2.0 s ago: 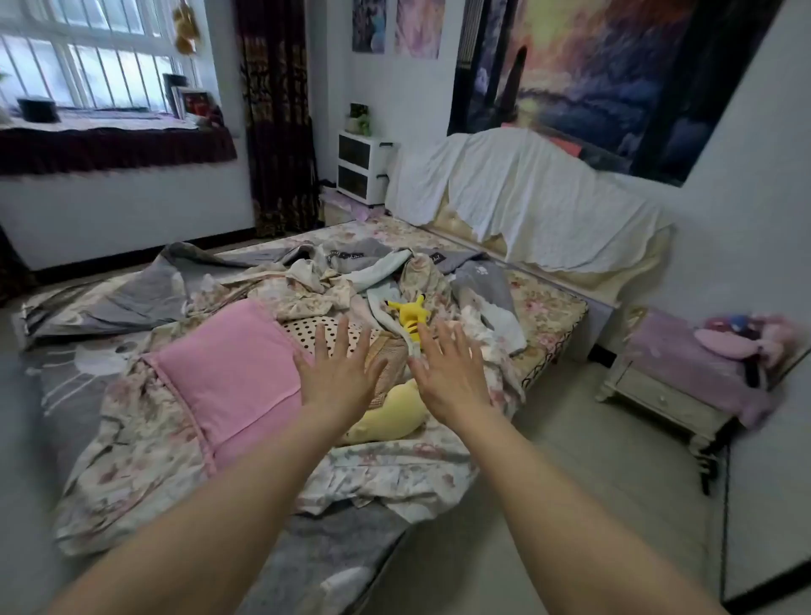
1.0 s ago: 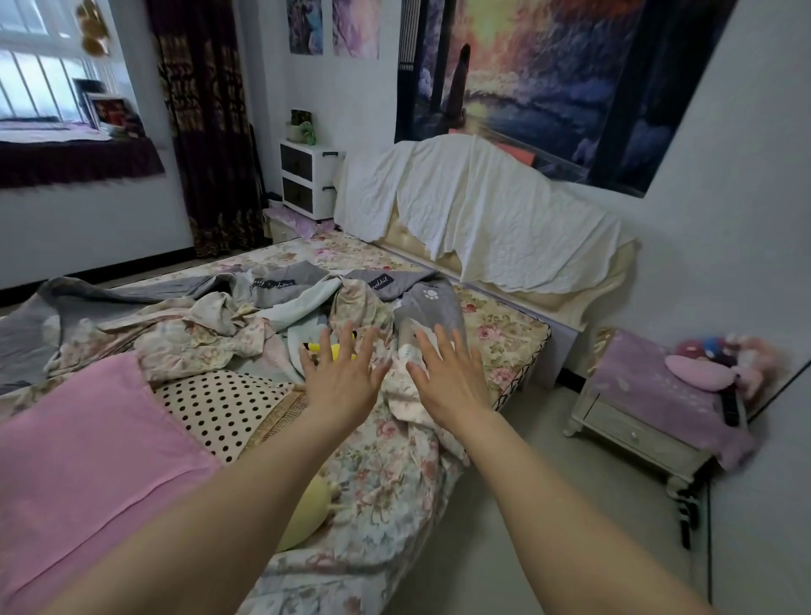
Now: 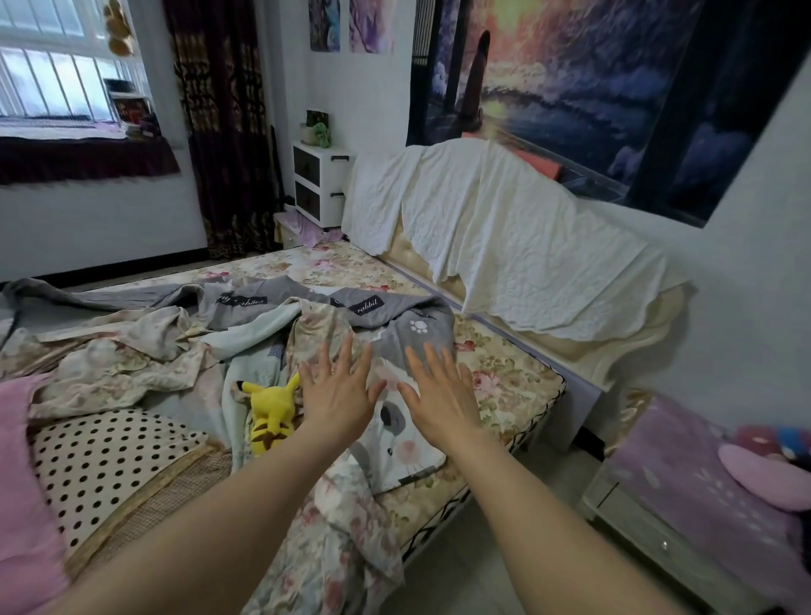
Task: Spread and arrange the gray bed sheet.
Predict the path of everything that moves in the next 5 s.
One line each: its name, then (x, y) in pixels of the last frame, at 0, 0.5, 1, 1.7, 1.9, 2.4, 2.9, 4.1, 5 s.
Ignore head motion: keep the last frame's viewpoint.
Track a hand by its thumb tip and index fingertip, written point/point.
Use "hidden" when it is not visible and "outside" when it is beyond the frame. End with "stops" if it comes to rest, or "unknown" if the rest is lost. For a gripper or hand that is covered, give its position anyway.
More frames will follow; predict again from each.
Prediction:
gray rabbit-print bed sheet: (393, 327) (393, 327) (393, 327) (393, 327) (393, 327) (393, 327) (406, 358) (414, 319) (415, 311)
left hand: (382, 374)/(367, 339) (417, 323)/(402, 299) (454, 309)/(435, 290) (438, 303)/(423, 290) (431, 318)/(414, 306) (433, 369)/(414, 359) (432, 396)/(423, 386) (437, 334)/(429, 340) (449, 291)/(446, 306)
right hand: (402, 378)/(411, 342) (431, 328)/(435, 302) (469, 307)/(465, 289) (453, 301)/(445, 291) (446, 316)/(434, 302) (441, 360)/(420, 343) (442, 371)/(424, 358) (439, 336)/(433, 340) (453, 312)/(448, 300)

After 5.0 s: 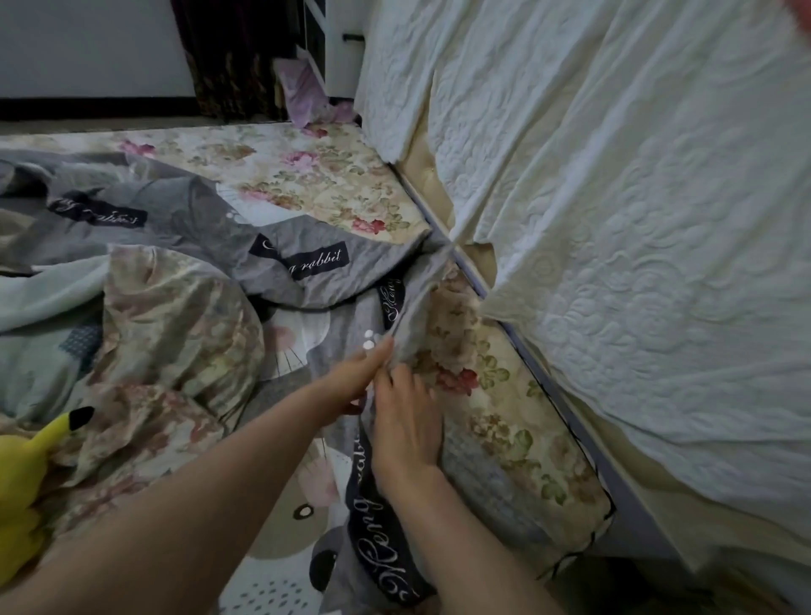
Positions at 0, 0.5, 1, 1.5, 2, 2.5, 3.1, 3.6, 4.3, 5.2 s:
gray rabbit-print bed sheet: (348, 330) (408, 349) (536, 366) (514, 390) (495, 395) (491, 402) (455, 431) (447, 469) (393, 471) (348, 432)
floral ruffled sheet: (152, 393) (152, 393) (152, 393) (152, 393) (152, 393) (152, 393) (152, 393) (152, 393) (152, 393) (118, 537)
left hand: (396, 344)/(391, 364) (497, 371)/(477, 320) unknown
right hand: (381, 409)/(381, 372) (515, 460)/(518, 406) (612, 454)/(606, 415) (563, 520)/(555, 474) (568, 485)/(567, 487) (555, 586)/(553, 563) (489, 558)/(485, 546) outside outside (161, 605)/(191, 563)

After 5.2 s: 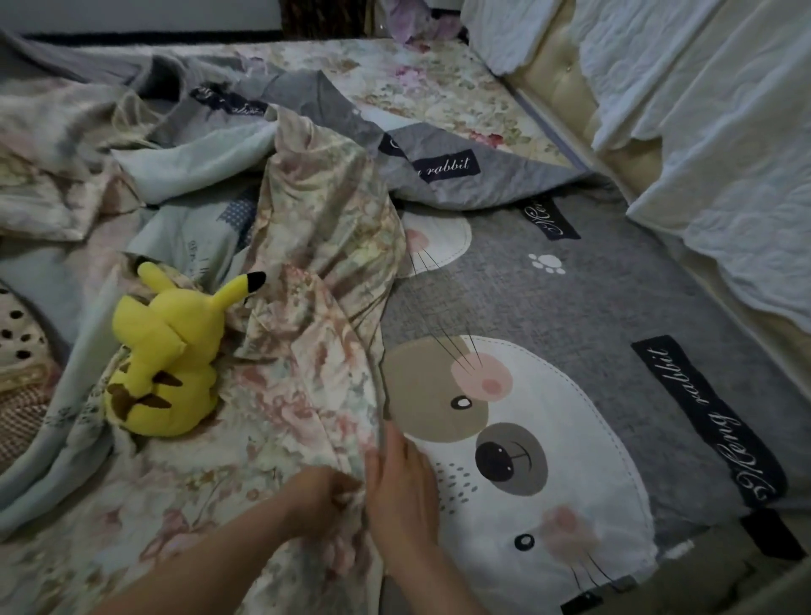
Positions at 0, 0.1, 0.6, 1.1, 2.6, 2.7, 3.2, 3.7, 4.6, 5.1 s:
floral ruffled sheet: (298, 393) (301, 402) (338, 425) (306, 330) (695, 447) (776, 468) (780, 420) (697, 409) (701, 417) (593, 359)
Pikachu plush toy: (171, 355) (171, 355) (171, 355) (263, 427) hidden hidden hidden hidden hidden hidden
left hand: (334, 508)/(358, 498) (343, 537)/(366, 540) (346, 390)/(300, 410) (331, 434)/(355, 394) outside outside outside (767, 337)/(762, 338) (731, 359)/(747, 349) (666, 388)/(669, 372)
right hand: (365, 449)/(382, 418) (367, 447)/(411, 404) (361, 551)/(340, 560) (400, 426)/(398, 392) outside outside outside outside/(803, 431) outside (765, 413)/(748, 393)

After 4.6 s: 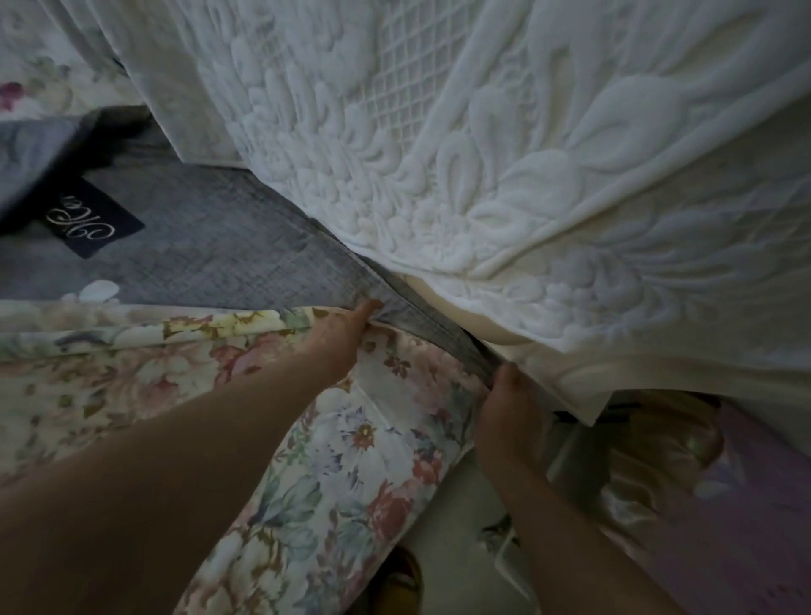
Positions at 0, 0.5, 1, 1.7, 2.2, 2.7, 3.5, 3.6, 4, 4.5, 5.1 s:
floral ruffled sheet: (323, 444) (85, 494) (78, 559) outside outside outside outside outside outside outside outside
left hand: (353, 332)/(378, 301) (241, 451)/(266, 406) outside/(59, 591) outside outside outside outside outside unknown
right hand: (493, 387)/(494, 377) (382, 407)/(379, 373) (236, 544)/(209, 497) outside outside outside outside outside outside unknown

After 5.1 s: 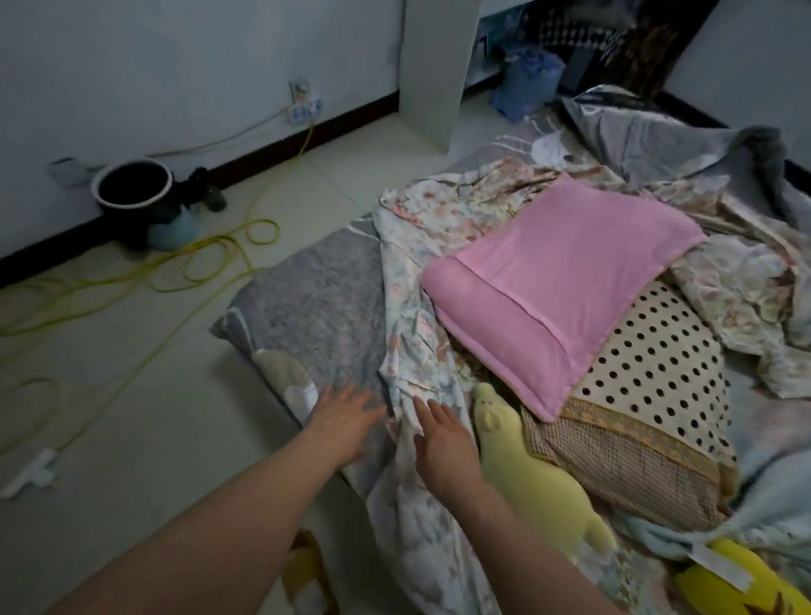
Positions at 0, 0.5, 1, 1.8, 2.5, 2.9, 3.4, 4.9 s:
gray rabbit-print bed sheet: (323, 317) (323, 317) (337, 297) (360, 298) (357, 335) (469, 167) stops
floral ruffled sheet: (418, 393) (418, 393) (418, 393) (418, 393) (418, 393) (418, 393) (415, 390) (365, 386)
left hand: (364, 443)/(385, 397) (273, 350)/(294, 318) (260, 307)/(276, 295) (265, 294)/(272, 287) (293, 274)/(280, 275) (294, 265)/(304, 253) (383, 327)/(388, 274) (240, 290)/(253, 299)
right hand: (415, 426)/(416, 390) (326, 347)/(329, 311) (281, 302)/(284, 295) (262, 266)/(264, 272) (275, 329)/(275, 331) (354, 343)/(377, 322) (322, 348)/(332, 354) (232, 388)/(235, 386)

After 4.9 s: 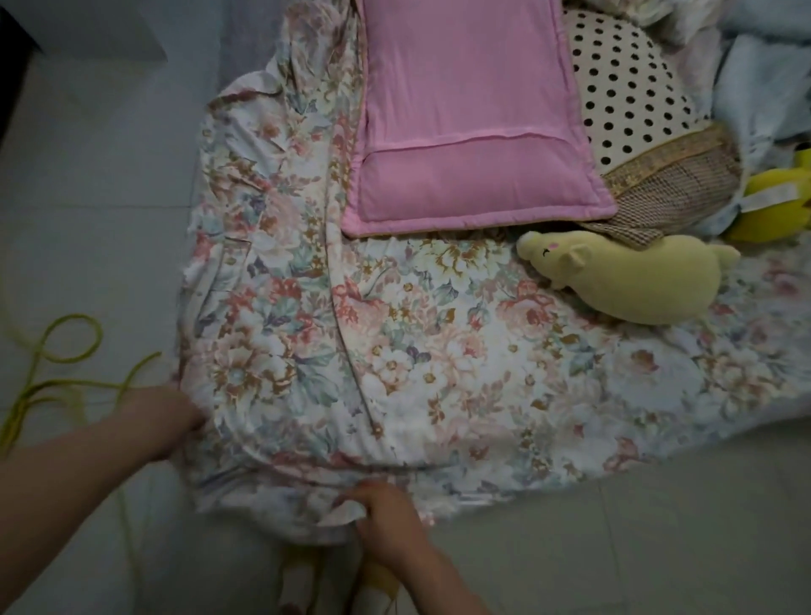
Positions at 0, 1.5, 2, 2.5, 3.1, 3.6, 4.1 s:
floral ruffled sheet: (418, 355) (483, 354) (430, 323) (408, 338) (424, 333) (391, 338) (430, 329)
left hand: (193, 424)/(215, 414) (469, 461)/(462, 467) (361, 436)/(366, 426) (224, 319)/(192, 314) (193, 290)/(195, 301) (111, 247)/(116, 264) (221, 317)/(237, 284)
right hand: (346, 514)/(333, 506) (460, 537)/(460, 520) (421, 442)/(403, 422) (223, 378)/(242, 355) (216, 335)/(186, 338) (53, 433)/(66, 449) (222, 372)/(241, 338)

